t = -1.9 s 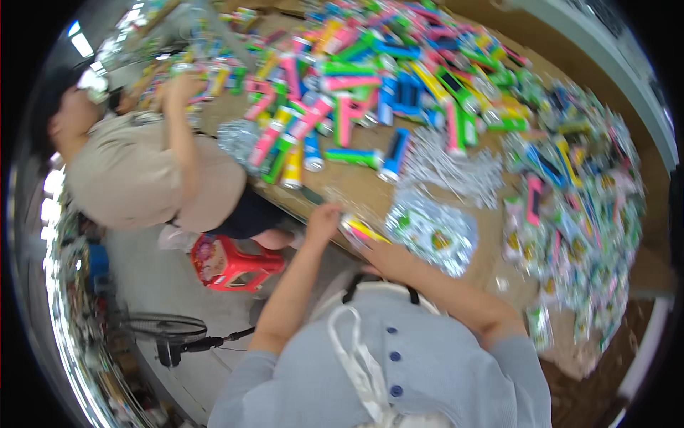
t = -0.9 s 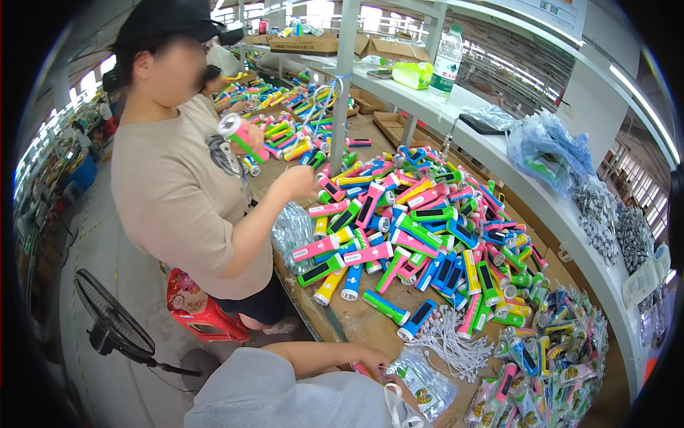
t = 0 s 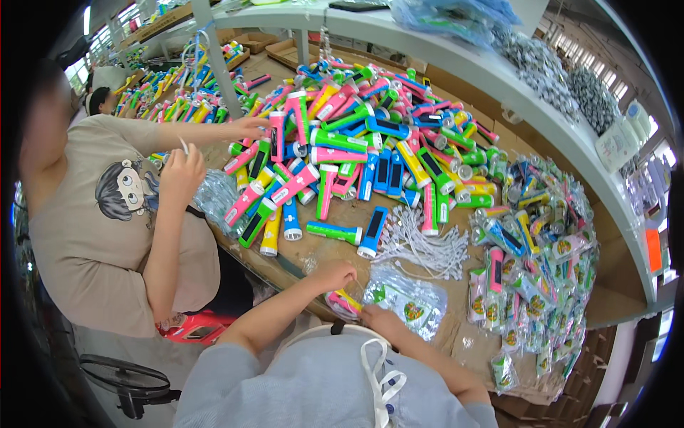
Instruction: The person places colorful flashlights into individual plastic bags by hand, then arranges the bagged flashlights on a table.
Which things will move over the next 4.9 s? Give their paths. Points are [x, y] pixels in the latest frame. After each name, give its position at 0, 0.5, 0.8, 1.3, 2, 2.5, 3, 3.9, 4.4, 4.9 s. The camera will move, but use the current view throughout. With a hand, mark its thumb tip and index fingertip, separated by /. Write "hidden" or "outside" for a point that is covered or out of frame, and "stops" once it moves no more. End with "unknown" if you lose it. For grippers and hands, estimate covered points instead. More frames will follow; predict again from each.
pink and yellow flashlight: [345, 303] [361, 311] [353, 300] [422, 295] hidden hidden hidden hidden hidden hidden
clear printed plastic bag: [344, 306] [363, 311] [371, 309] [424, 293] hidden hidden hidden hidden hidden hidden
clear printed plastic bag: hidden hidden hidden hidden [392, 296] [392, 296] [390, 297] [385, 325] [378, 325] [367, 295]
left hand: [350, 282]/[352, 280] [352, 305]/[352, 299] [383, 310]/[384, 302] [353, 280]/[352, 278] [348, 317]/[349, 315] [354, 317]/[354, 315] [353, 316]/[354, 314] [383, 327]/[384, 323] [379, 326]/[383, 322] [353, 311]/[353, 303]
right hand: [364, 324]/[360, 315] [378, 318]/[380, 313] [390, 312]/[396, 306] [458, 281]/[465, 280] [412, 302]/[419, 293] [403, 296]/[407, 289] [407, 297]/[409, 291] [399, 330]/[400, 326] [387, 325]/[386, 321] [426, 272]/[428, 267]

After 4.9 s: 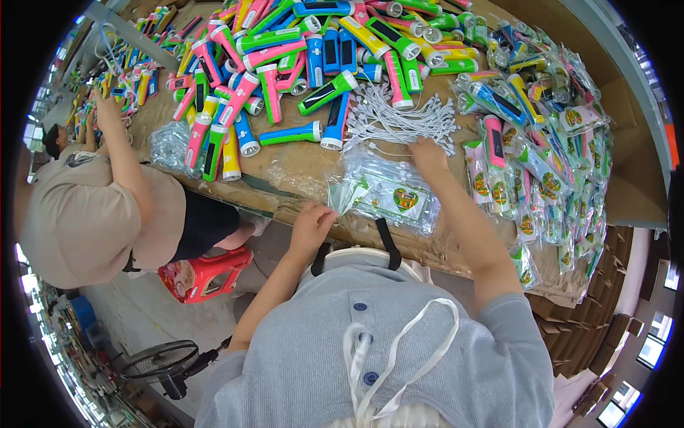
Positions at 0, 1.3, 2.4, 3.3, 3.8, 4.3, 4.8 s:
blue and green flashlight: [290, 134] [293, 134] [335, 197] [354, 213] [530, 95] hidden hidden
clear printed plastic bag: [348, 195] [350, 194] [338, 199] [372, 214] [531, 96] hidden hidden
left hand: [334, 217]/[332, 208] [308, 185]/[306, 188] [310, 183]/[311, 185] [381, 213]/[377, 204] [327, 214]/[324, 213] [334, 215]/[332, 214] [344, 215]/[340, 206]
right hand: [414, 157]/[415, 151] [316, 144]/[310, 124] [354, 211]/[340, 185] [388, 212]/[394, 203] [579, 116]/[577, 119] [394, 186]/[397, 180] [401, 186]/[406, 185]

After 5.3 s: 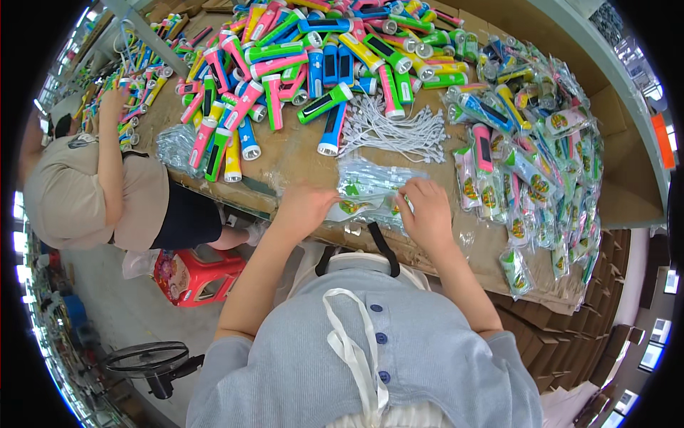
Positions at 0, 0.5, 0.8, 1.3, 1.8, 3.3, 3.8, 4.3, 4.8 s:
blue and pink flashlight: hidden hidden hidden hidden hidden hidden [365, 150] [364, 150] [313, 195]
clear printed plastic bag: [366, 207] [354, 226] [349, 229] [351, 214] [345, 205] [363, 210] [343, 202] [331, 205] [333, 204]
white charging cable: hidden hidden hidden hidden hidden [416, 97] [352, 203] hidden hidden
left hand: [333, 203]/[335, 200] [338, 224]/[341, 218] [341, 227]/[344, 221] [335, 223]/[327, 214] [311, 195]/[304, 197] [338, 203]/[335, 198] [323, 197]/[326, 192] [301, 193]/[297, 189] [306, 187]/[304, 186]
right hand: [400, 199]/[403, 193] [358, 224]/[359, 223] [353, 229]/[356, 224] [355, 207]/[357, 205] [350, 189]/[354, 189] [416, 118]/[415, 121] [363, 223]/[364, 220] [390, 174]/[396, 151] [317, 216]/[310, 184]

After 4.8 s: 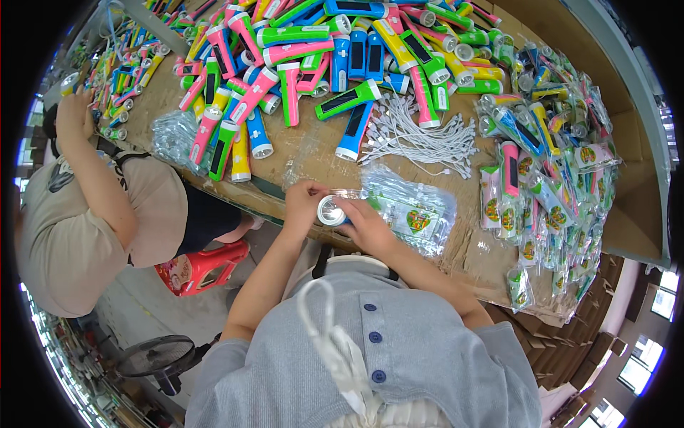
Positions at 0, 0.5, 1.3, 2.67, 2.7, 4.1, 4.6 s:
blue and pink flashlight: [340, 212] [335, 220] [362, 230] hidden hidden hidden hidden
clear printed plastic bag: [355, 212] [339, 223] [369, 226] hidden hidden hidden hidden
clear printed plastic bag: hidden hidden hidden [397, 209] [397, 209] [395, 240] [380, 251]
left hand: [326, 190]/[324, 189] [312, 197]/[313, 194] [377, 228]/[375, 219] [351, 227]/[352, 225] [351, 227]/[352, 225] [379, 235]/[379, 228] [374, 251]/[375, 246]
right hand: [339, 228]/[335, 196] [342, 232]/[328, 204] [385, 225]/[389, 217] [409, 210]/[409, 200] [409, 210]/[408, 199] [416, 237]/[426, 228] [391, 254]/[393, 249]

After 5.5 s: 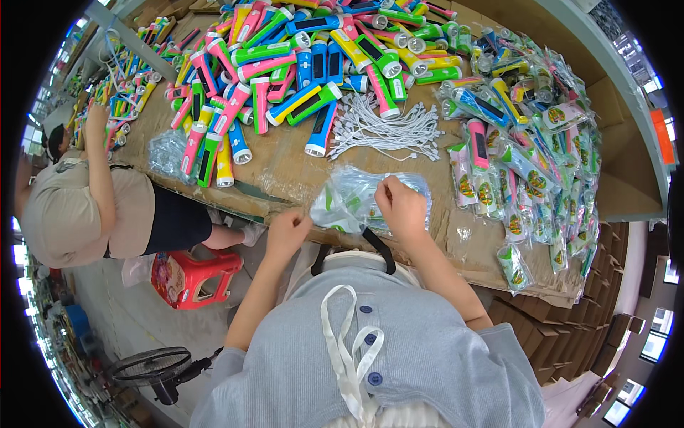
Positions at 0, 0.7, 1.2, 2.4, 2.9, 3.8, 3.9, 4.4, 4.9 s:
blue and pink flashlight: [322, 127] [322, 127] [322, 127] [301, 125] [312, 208] [373, 220] [411, 197] hidden hidden
clear printed plastic bag: [340, 205] [328, 227] [335, 227] [318, 207] [319, 209] [373, 217] [409, 195] hidden hidden
white charging cable: hidden [368, 153] [369, 161] [315, 208] hidden hidden hidden hidden hidden
left hand: [317, 220]/[306, 219] [289, 226]/[294, 209] [310, 224]/[306, 213] [284, 197]/[287, 188] [292, 194]/[300, 182] [357, 215]/[353, 212] [347, 209]/[341, 205] [330, 234]/[328, 231] [324, 229]/[322, 226]
right hand: [381, 188]/[386, 188] [362, 173]/[364, 169] [375, 151]/[379, 167] [315, 134]/[312, 119] [330, 222]/[327, 202] [387, 211]/[394, 203] [452, 161]/[459, 158] [409, 185]/[410, 178] [394, 189]/[399, 183]

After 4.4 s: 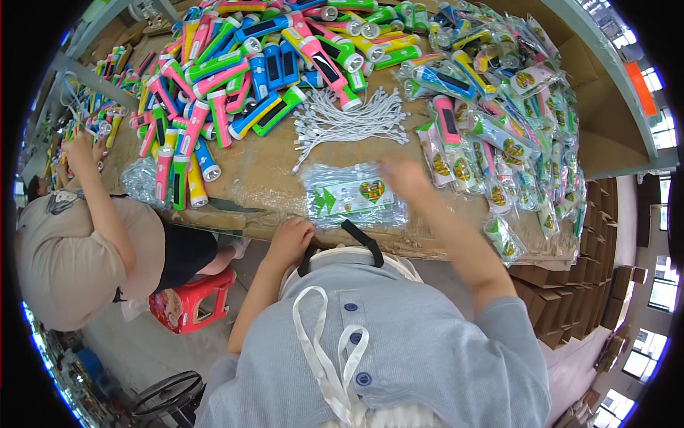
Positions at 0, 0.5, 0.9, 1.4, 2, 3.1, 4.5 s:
clear printed plastic bag: [351, 197] [351, 191] [350, 195] [338, 218] [339, 198] [348, 178] [339, 228]
left hand: [311, 234]/[308, 232] [303, 230]/[301, 228] [314, 231]/[310, 228] [326, 214]/[327, 207] [325, 185]/[325, 182] [339, 201]/[337, 192] [329, 241]/[330, 236]
right hand: [382, 172]/[382, 165] [368, 179]/[372, 172] [373, 180]/[375, 176] [340, 207]/[348, 204] [356, 195]/[358, 189] [361, 197]/[363, 189] [347, 228]/[351, 221]

